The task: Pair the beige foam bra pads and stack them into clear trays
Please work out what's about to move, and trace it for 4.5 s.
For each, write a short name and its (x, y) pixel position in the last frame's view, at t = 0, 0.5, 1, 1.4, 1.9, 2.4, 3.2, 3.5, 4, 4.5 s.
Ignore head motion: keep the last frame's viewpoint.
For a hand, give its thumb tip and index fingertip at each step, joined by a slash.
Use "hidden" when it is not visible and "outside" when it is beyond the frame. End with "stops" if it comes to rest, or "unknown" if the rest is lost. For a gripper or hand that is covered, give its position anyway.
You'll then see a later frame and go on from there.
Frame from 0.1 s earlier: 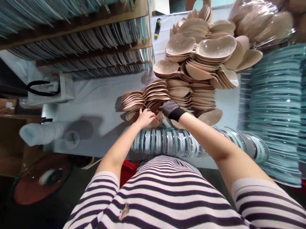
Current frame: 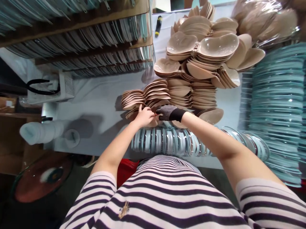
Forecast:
beige foam bra pad pair: (150, 121) (153, 126) (157, 131) (158, 134) (159, 145) (159, 145) (166, 139) (172, 137) (176, 148) (179, 146)
left hand: (154, 117)/(156, 120) (153, 119)/(153, 122) (155, 122)/(156, 127) (157, 118)/(159, 122) (162, 135)/(163, 139) (162, 131)/(162, 135) (173, 129)/(173, 124) (169, 130)/(171, 133) (174, 139)/(174, 136) (173, 139)/(173, 133)
right hand: (159, 115)/(156, 114) (159, 117)/(155, 118) (160, 122)/(158, 122) (160, 117)/(157, 117) (168, 133)/(165, 135) (166, 129)/(166, 131) (173, 117)/(172, 114) (176, 123)/(174, 123) (175, 133)/(174, 133) (176, 132)/(175, 132)

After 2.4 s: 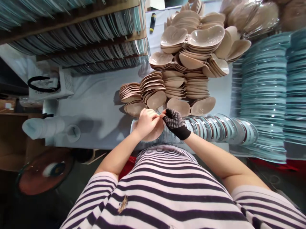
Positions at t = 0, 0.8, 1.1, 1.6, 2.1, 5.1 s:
beige foam bra pad pair: (156, 128) (162, 125) (168, 123) (172, 133) (174, 131) (159, 126)
left hand: (158, 116)/(158, 120) (169, 116)/(169, 112) (166, 118)/(168, 120) (170, 125)/(170, 123) (169, 124)/(169, 120) (158, 120)/(162, 118)
right hand: (162, 114)/(161, 116) (168, 104)/(168, 102) (171, 110)/(169, 111) (171, 119)/(170, 120) (172, 118)/(171, 119) (156, 108)/(154, 110)

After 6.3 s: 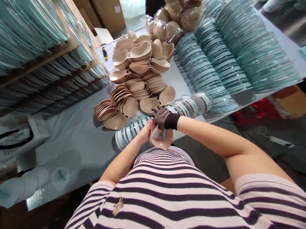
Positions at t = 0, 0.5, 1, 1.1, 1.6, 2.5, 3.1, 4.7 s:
beige foam bra pad pair: (161, 137) (157, 123) (162, 142) (162, 142) (163, 137) hidden (173, 136) (159, 131)
white printed label: (159, 132) (153, 131) (154, 136) (154, 137) (158, 136) hidden hidden hidden
right hand: (158, 128)/(154, 124) (162, 121)/(161, 110) (158, 135)/(152, 128) (157, 133)/(153, 129) (157, 122)/(156, 122) unknown

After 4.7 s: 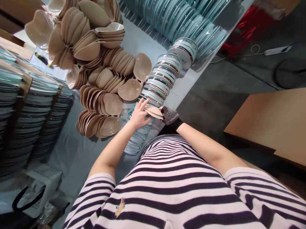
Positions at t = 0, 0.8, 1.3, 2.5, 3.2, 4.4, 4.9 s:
beige foam bra pad pair: (111, 116) (111, 116) (111, 116) (111, 116) (116, 119) (114, 125) (107, 134)
left hand: (150, 117)/(150, 117) (149, 115)/(148, 112) (151, 115)/(150, 110) (128, 105)/(127, 106) (116, 119)/(119, 119) (110, 124)/(114, 125) (104, 126)/(109, 129)
right hand: (157, 114)/(157, 108) (158, 111)/(156, 103) (157, 109)/(157, 104) (134, 96)/(135, 97) (111, 114)/(111, 115) (108, 113)/(110, 114) (110, 125)/(111, 123)

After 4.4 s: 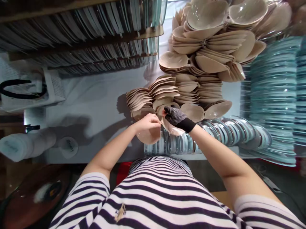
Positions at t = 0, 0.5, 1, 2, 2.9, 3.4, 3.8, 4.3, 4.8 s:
beige foam bra pad pair: (160, 128) (156, 133) (157, 120) (154, 128) (162, 126) (162, 130) (176, 141) (195, 149) (207, 158)
white printed label: hidden hidden hidden hidden (163, 120) (159, 141) (170, 147) (189, 148) (205, 149)
left hand: (161, 125)/(160, 128) (163, 128)/(161, 132) (159, 114)/(160, 117) (154, 118)/(155, 118) (159, 115)/(161, 114) (163, 130)/(161, 126) (174, 141)/(171, 131) (193, 150)/(187, 141) (197, 148)/(200, 143)
right hand: (164, 114)/(162, 114) (163, 128)/(163, 126) unknown

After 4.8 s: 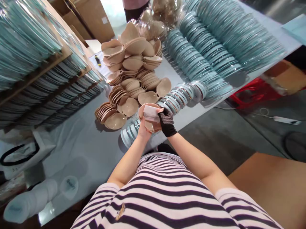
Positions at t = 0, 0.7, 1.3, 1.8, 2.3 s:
beige foam bra pad pair: (151, 117) (146, 124) (145, 123) (161, 128) (167, 136)
white printed label: (152, 114) (147, 125) (145, 125) (159, 133) hidden
left hand: (145, 115)/(151, 112) (145, 121)/(141, 116) (144, 121)/(139, 117) (152, 131)/(148, 123) (152, 128)/(156, 125)
right hand: (159, 109)/(159, 113) (151, 120)/(152, 121) (151, 124)/(154, 122) (168, 130)/(168, 129) (171, 142)/(172, 138)

